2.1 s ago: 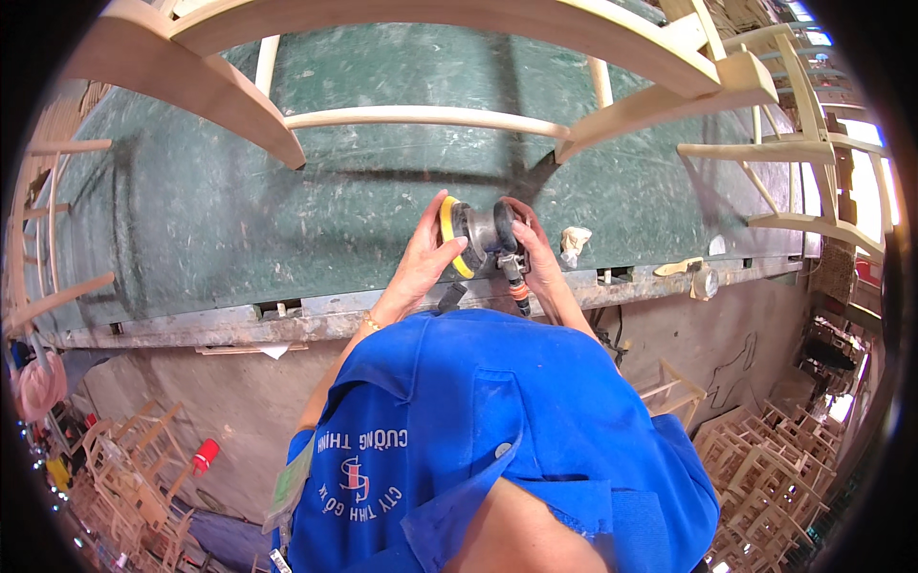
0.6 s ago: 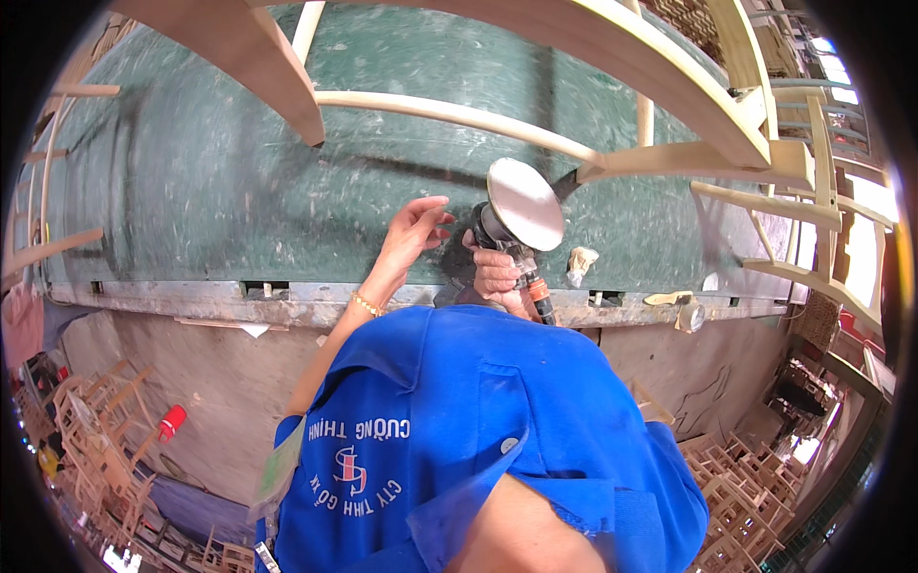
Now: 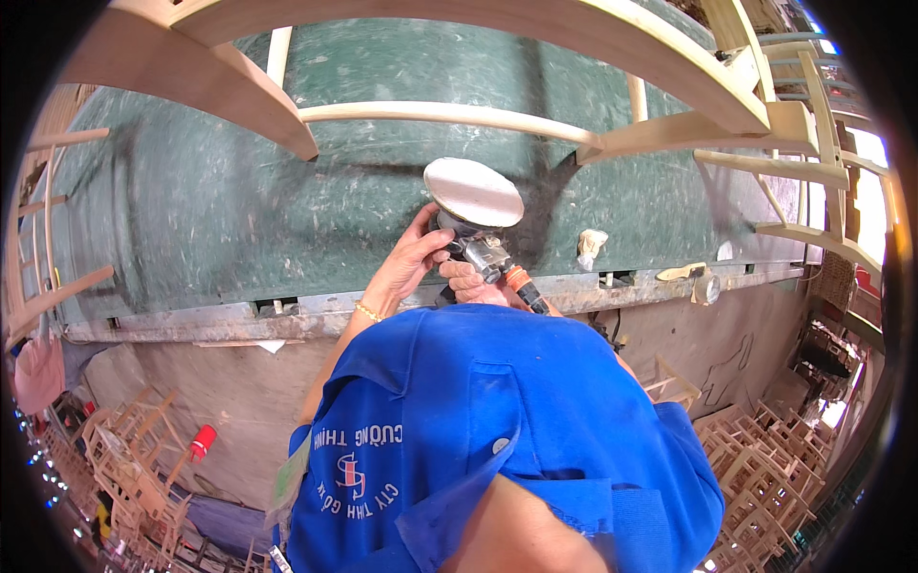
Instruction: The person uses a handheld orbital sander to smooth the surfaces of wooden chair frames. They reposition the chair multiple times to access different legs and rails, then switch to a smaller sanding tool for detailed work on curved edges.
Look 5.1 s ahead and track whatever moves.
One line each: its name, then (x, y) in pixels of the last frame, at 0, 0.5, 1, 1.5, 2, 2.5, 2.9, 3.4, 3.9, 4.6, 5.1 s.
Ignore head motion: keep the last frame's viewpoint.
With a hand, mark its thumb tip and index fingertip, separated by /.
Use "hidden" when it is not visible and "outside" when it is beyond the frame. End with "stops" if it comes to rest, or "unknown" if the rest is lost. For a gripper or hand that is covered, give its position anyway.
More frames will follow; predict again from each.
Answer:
orbital sander with yellow pad: (472, 218) (443, 233) (439, 239) (432, 244) (428, 239) (425, 242) (422, 242) (418, 242) (413, 241) (382, 232) (383, 223)
left hand: (449, 232)/(447, 204) (454, 247)/(446, 220) (450, 255)/(445, 226) (439, 252)/(439, 228) (436, 256)/(433, 222) (428, 246)/(429, 230) (423, 247)/(423, 229) (419, 249)/(417, 222) (414, 247)/(410, 227) (383, 252)/(383, 216) (378, 242)/(382, 221)
right hand: (486, 234)/(449, 244) (479, 243)/(474, 249) (475, 260)/(465, 253) (466, 257)/(458, 253) (464, 257)/(456, 254) (459, 251)/(448, 246) (451, 248)/(445, 245) (449, 250)/(442, 247) (442, 248)/(437, 247) (439, 223)/(426, 231) (411, 206)/(378, 229)

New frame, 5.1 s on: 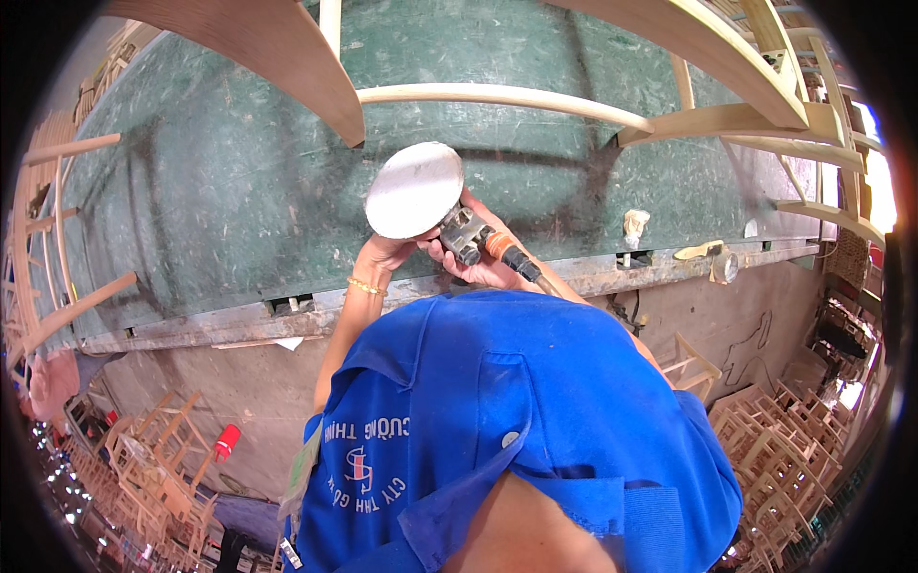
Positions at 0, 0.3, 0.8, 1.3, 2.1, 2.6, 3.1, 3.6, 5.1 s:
orbital sander with yellow pad: (430, 208) (435, 205) (475, 207) (476, 221) (502, 210) stops
wooden chair frame: (505, 14) (505, 14) (505, 14) (505, 14) (505, 14) outside hidden hidden hidden
left hand: (428, 227)/(430, 206) (426, 229)/(438, 205) (406, 221)/(411, 199) (438, 209)/(448, 203) (350, 123)/(318, 106) (347, 102)/(332, 101) (233, 24)/(259, 37) (265, 71)/(287, 85) (442, 143)/(404, 132)
right hand: (465, 189)/(431, 214) (469, 180)/(443, 199) (489, 203)/(501, 180) (490, 233)/(508, 186) (678, 145)/(703, 140) (746, 137)/(717, 106) (803, 40)/(748, 21) unknown

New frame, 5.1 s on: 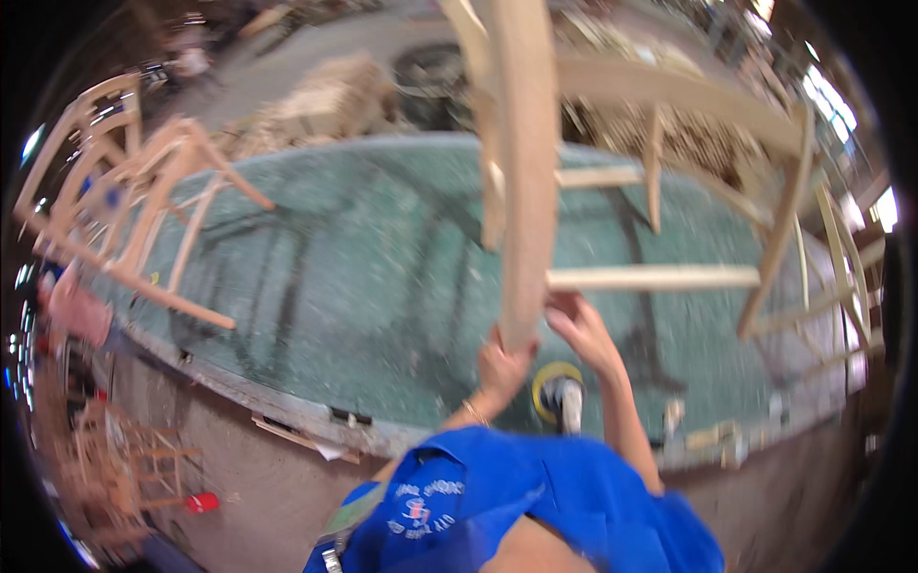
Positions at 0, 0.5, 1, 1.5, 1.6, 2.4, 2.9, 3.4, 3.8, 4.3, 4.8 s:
orbital sander with yellow pad: (561, 394) (561, 394) (561, 394) (561, 394) (561, 394) (561, 394) (561, 394) (561, 394) (561, 394) (561, 394) (565, 355)
wooden chair frame: (617, 100) (576, 210) (589, 216) (599, 246) (619, 260) (700, 282) (593, 177) (643, 63) (628, 46) (609, 41) (618, 53)
left hand: (538, 336)/(514, 324) (530, 327)/(507, 310) (535, 336)/(514, 312) (526, 373)/(521, 356) (497, 357)/(493, 347) (550, 244)/(547, 238) (464, 279)/(452, 251) (422, 190)/(454, 193) (439, 210)/(460, 217) (434, 176)/(461, 196) (429, 201)/(456, 207)
right hand: (548, 313)/(546, 289) (572, 312)/(566, 289) (512, 308)/(505, 281) (530, 344)/(525, 322) (575, 366)/(564, 339) (624, 402)/(633, 387) (693, 386)/(662, 361) (767, 270)/(708, 267) (768, 226)/(732, 237) (605, 372)/(643, 346) (570, 358)/(600, 329)

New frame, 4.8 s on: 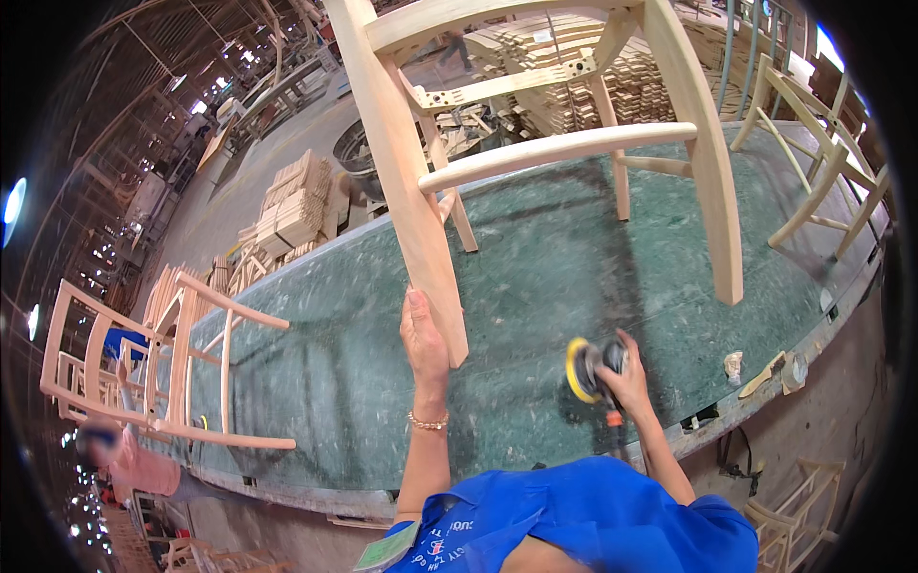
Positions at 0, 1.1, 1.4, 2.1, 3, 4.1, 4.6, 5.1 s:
orbital sander with yellow pad: (595, 370) (496, 277) (454, 141) (408, 244) (504, 337) (569, 414) stops
wooden chair frame: (516, 72) (508, 74) (535, 72) (520, 80) (519, 58) (547, 26) (628, 121) (659, 268)
left hand: (409, 292)/(438, 284) (414, 313)/(433, 286) (422, 315)/(457, 312) (420, 322)/(451, 313) (409, 307)/(420, 279) (449, 332)/(500, 333) (613, 411)/(614, 398) (470, 217)/(467, 213)
right hand: (600, 371)/(619, 331) (512, 292)/(526, 203) (467, 141)/(501, 73) (427, 265)/(441, 164) (519, 360)/(521, 294) (557, 422)/(569, 376) (667, 404)/(683, 354) (752, 393)/(759, 368)

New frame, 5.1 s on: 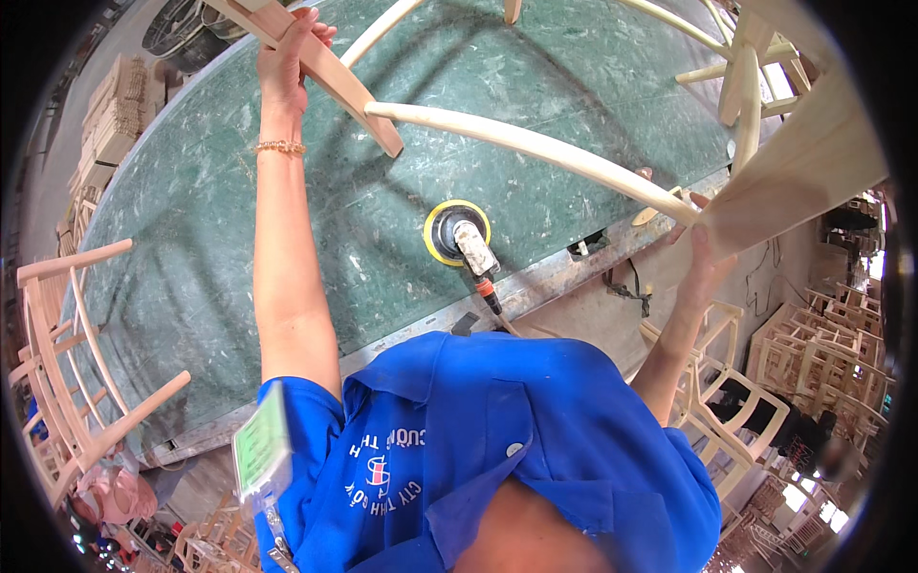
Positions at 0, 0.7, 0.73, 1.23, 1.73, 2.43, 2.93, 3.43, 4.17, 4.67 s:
orbital sander with yellow pad: (460, 235) (460, 235) (460, 235) (460, 235) (460, 235) (467, 229) (404, 42) (405, 18) (350, 17) (338, 21)
wooden chair frame: (588, 57) (384, 106) (347, 95) outside hidden outside (160, 9) (156, 34) (172, 44) (187, 19)
left hand: (311, 12)/(306, 14) (141, 352)/(137, 351) (132, 377)/(131, 378) (74, 326)/(48, 353) (51, 262)/(24, 277) unknown
right hand: (699, 219)/(696, 194) (615, 220)/(591, 188) (598, 214)/(571, 185) (577, 76)/(528, 84) (561, 36)/(521, 51) (472, 250)/(478, 193) (393, 69)/(367, 67) (398, 42)/(379, 44) (360, 11)/outside (357, 18)/outside

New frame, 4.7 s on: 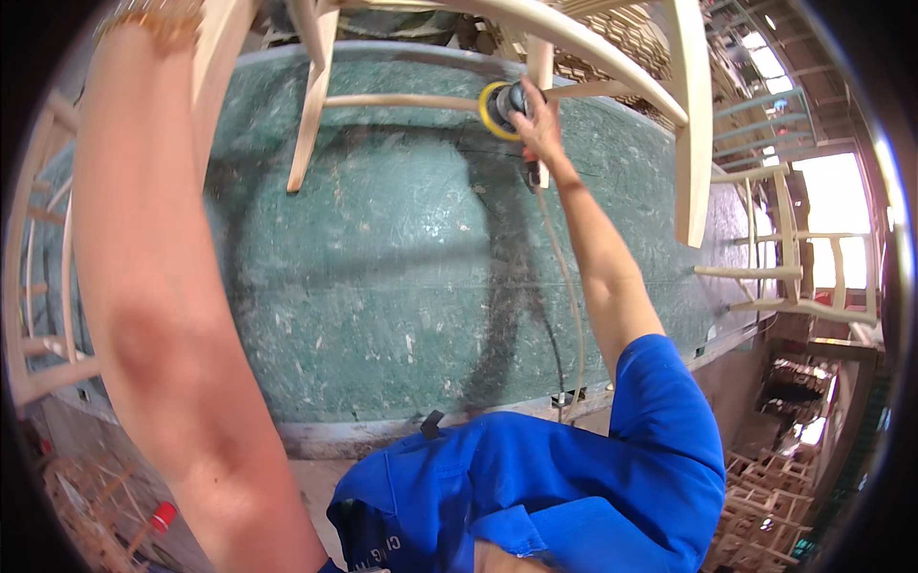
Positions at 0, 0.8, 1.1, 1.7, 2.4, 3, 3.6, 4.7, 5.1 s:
orbital sander with yellow pad: (508, 110) (546, 144) (551, 148) (547, 142) (487, 338) (471, 339) stops
wooden chair frame: (478, 16) outside outside outside outside outside (649, 196) (647, 190) (721, 107)
right hand: (512, 112)/(520, 73) (518, 153)/(500, 140) (524, 158)/(503, 142) (520, 152)/(501, 137) (481, 354)/(489, 307) (251, 361)/(224, 325) (499, 527)/(469, 500) (647, 432)/(622, 414) (702, 397)/(693, 374)

